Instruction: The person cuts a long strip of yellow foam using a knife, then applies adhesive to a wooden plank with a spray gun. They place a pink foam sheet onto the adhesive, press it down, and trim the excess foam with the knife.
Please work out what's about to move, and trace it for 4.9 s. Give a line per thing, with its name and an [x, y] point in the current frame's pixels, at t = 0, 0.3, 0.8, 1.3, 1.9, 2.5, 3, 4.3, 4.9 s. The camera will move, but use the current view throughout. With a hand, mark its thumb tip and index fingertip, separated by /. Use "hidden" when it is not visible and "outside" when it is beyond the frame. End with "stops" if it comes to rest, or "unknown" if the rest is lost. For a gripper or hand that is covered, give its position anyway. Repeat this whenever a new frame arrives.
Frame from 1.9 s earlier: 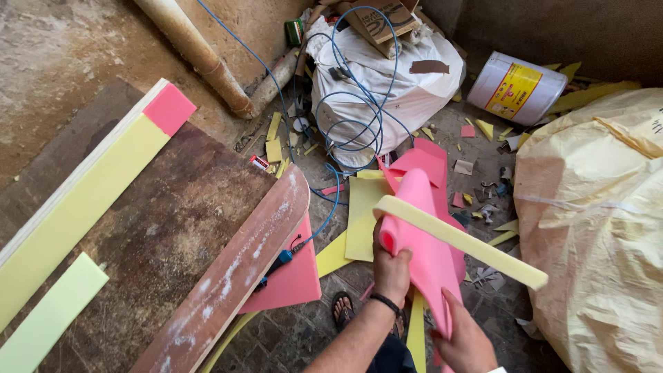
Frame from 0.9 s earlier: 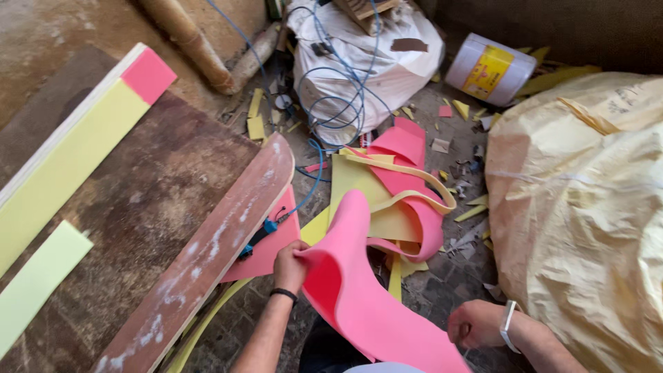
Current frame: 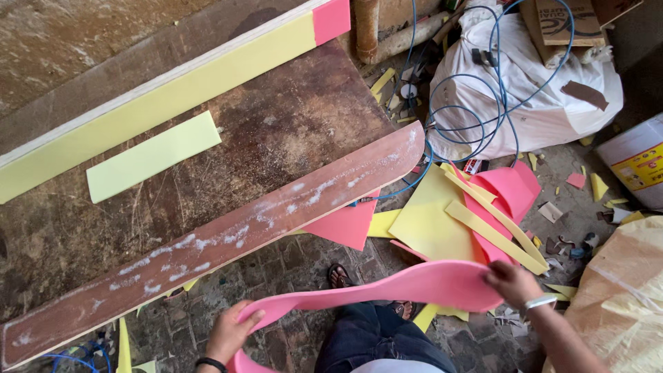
large pink foam sheet: [378, 289] [346, 276] [319, 250] [305, 212] [310, 223] [303, 224] [289, 239] [262, 254] [256, 253]
left hand: [260, 311]/[253, 301] [219, 316]/[222, 307] [200, 294]/[196, 285] [195, 249]/[194, 255] [203, 255]/[199, 258] [207, 249]/[201, 253] [202, 250]/[196, 252] [215, 237]/[210, 222] [111, 280]/[104, 283]
right hand: [480, 277]/[485, 270] [460, 209]/[459, 196] [432, 164]/[437, 156] [414, 134]/[419, 132] [413, 140]/[418, 135] [392, 147]/[386, 136] [351, 181]/[347, 161] [243, 237]/[247, 209] [239, 243]/[241, 217]

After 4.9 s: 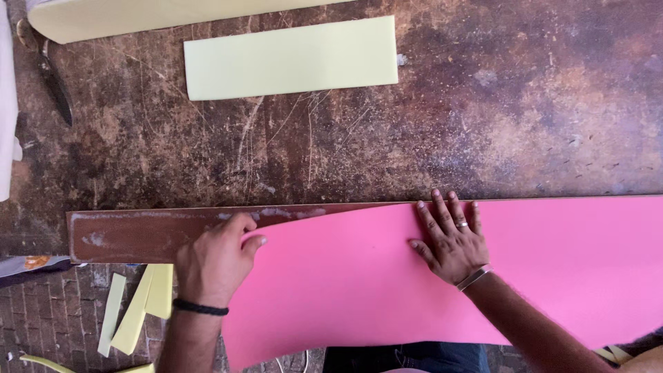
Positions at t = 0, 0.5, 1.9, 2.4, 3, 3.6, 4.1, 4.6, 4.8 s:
large pink foam sheet: [445, 282] [454, 268] [410, 256] [399, 243] [459, 266] [448, 243] [448, 240] [434, 234] [434, 234]
left hand: [260, 237]/[249, 233] [276, 214]/[267, 210] [259, 279]/[255, 279] [257, 276]/[253, 275] [341, 220]/[331, 195] [402, 233]/[386, 192] [405, 232]/[382, 198] stops
right hand: [412, 240]/[422, 200] [381, 251]/[383, 212] [283, 258]/[273, 221] [248, 248]/[247, 207] [388, 233]/[420, 194] [639, 187]/outside outside outside [600, 204]/[642, 170]

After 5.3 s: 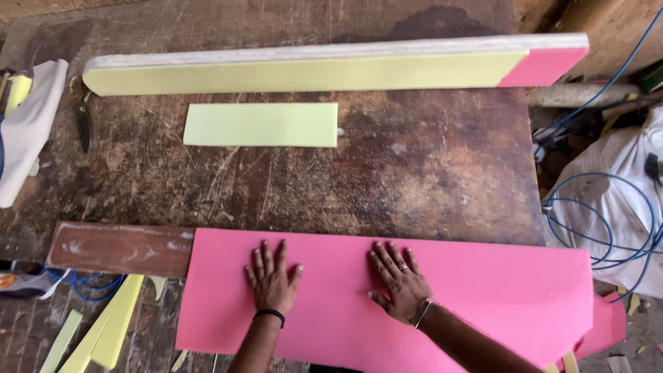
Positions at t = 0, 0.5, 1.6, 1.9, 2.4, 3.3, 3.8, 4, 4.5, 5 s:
large pink foam sheet: [378, 306] [378, 306] [378, 306] [401, 283] [366, 274] [389, 270] [405, 266] [402, 263] [401, 259] [417, 264]
long flat steel knife: [341, 132] [339, 134] [312, 226] [167, 283] [165, 303] [219, 315] [270, 323] [293, 330] [338, 329] [404, 365]
left hand: [303, 265]/[283, 238] [296, 253]/[273, 228] [270, 275]/[240, 256] [236, 327]/[235, 343] [236, 328]/[247, 330] [301, 341]/[306, 336] [326, 355]/[331, 352] [325, 352]/[329, 349] [385, 361]/[384, 353] outside/[449, 367]
right hand: [373, 287]/[377, 246] [359, 152]/[356, 140] [368, 235]/[366, 231] [250, 271]/[240, 261] [214, 279]/[210, 277] [265, 278]/[261, 278] [313, 278]/[305, 276] [330, 284]/[324, 281] [358, 284]/[352, 282] [401, 303]/[402, 299]

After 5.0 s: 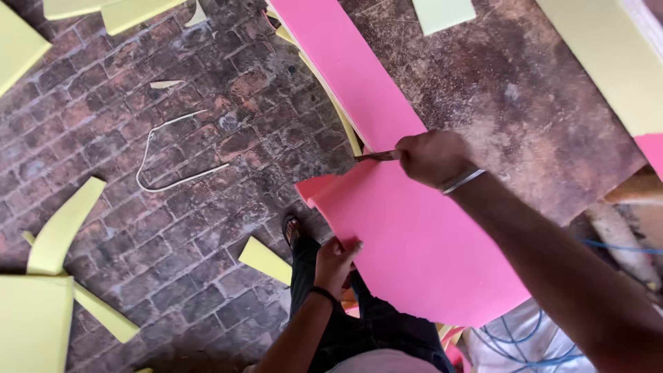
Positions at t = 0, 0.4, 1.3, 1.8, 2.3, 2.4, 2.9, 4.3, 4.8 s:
large pink foam sheet: [404, 197] [406, 198] [421, 193] [427, 197] [429, 189] [425, 182] [412, 158] [406, 97] [406, 97]
pink foam offcut: hidden hidden hidden hidden hidden hidden hidden [361, 256] [268, 151]
long flat steel knife: [379, 156] [396, 180] [461, 230] [506, 258] [514, 289] [509, 294] [538, 278] [620, 202] [418, 77]
left hand: [361, 244]/[358, 240] [356, 243]/[356, 245] [394, 274]/[387, 270] [389, 279]/[384, 280] [381, 282]/[375, 281] [380, 282]/[374, 283] [375, 289]/[369, 288] [324, 254]/[317, 243] [222, 113]/[225, 100]
right hand: [409, 149]/[410, 152] [412, 175]/[409, 175] [492, 233]/[486, 230] [535, 272]/[535, 267] [545, 301]/[536, 293] [541, 306]/[529, 296] [586, 290]/[555, 277] outside [454, 121]/[451, 117]

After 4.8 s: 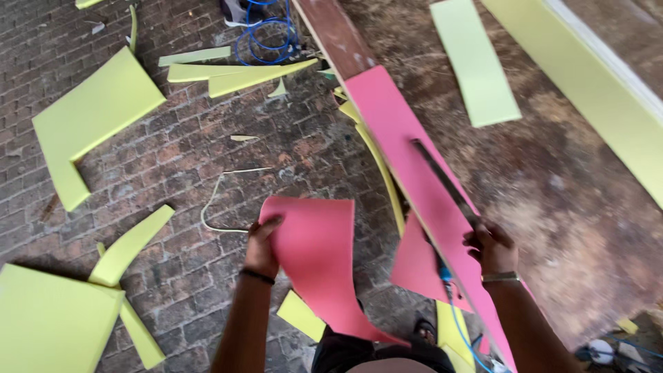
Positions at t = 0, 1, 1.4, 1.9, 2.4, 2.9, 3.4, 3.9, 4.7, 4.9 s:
pink foam offcut: [316, 254] [239, 82] [253, 78] [246, 67] [273, 48] [303, 16] [314, 19] stops
left hand: [281, 222]/[282, 209] [168, 63]/[182, 55] [225, 55]/[234, 48] [221, 41]/[221, 39] outside outside outside outside stops
right hand: [485, 229]/[481, 224] [307, 125]/[307, 115] [274, 82]/[258, 72] [295, 100]/[302, 96] [333, 107]/[342, 111] [352, 85]/[361, 90] [363, 80]/[367, 83] [361, 78]/[366, 77] [359, 83]/[370, 77] [356, 83]/[373, 75]

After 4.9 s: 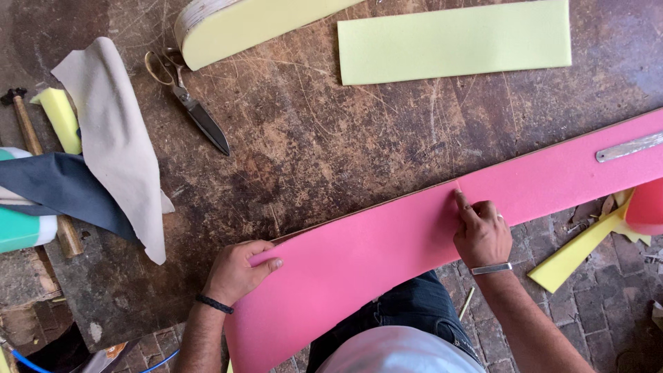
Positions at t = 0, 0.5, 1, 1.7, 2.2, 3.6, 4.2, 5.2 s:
pink foam offcut: [342, 261] [340, 263] [337, 270] [317, 281] [332, 274] [333, 259] [343, 250] [335, 246]
long flat steel knife: [630, 147] [630, 147] [630, 147] [630, 147] [630, 147] [630, 147] [630, 147] outside
left hand: [281, 262]/[275, 249] [283, 265]/[278, 255] [289, 269]/[284, 259] [249, 298]/[239, 297] [258, 277]/[248, 266] [441, 256]/[440, 210] [449, 244]/[465, 216] [473, 235]/[460, 188]
right hand: [467, 218]/[457, 191] [450, 214]/[450, 184] [388, 239]/[398, 199] [361, 259]/[354, 219] [326, 277]/[325, 233] [470, 240]/[464, 242] [456, 238]/[451, 244] [623, 156]/[629, 138]

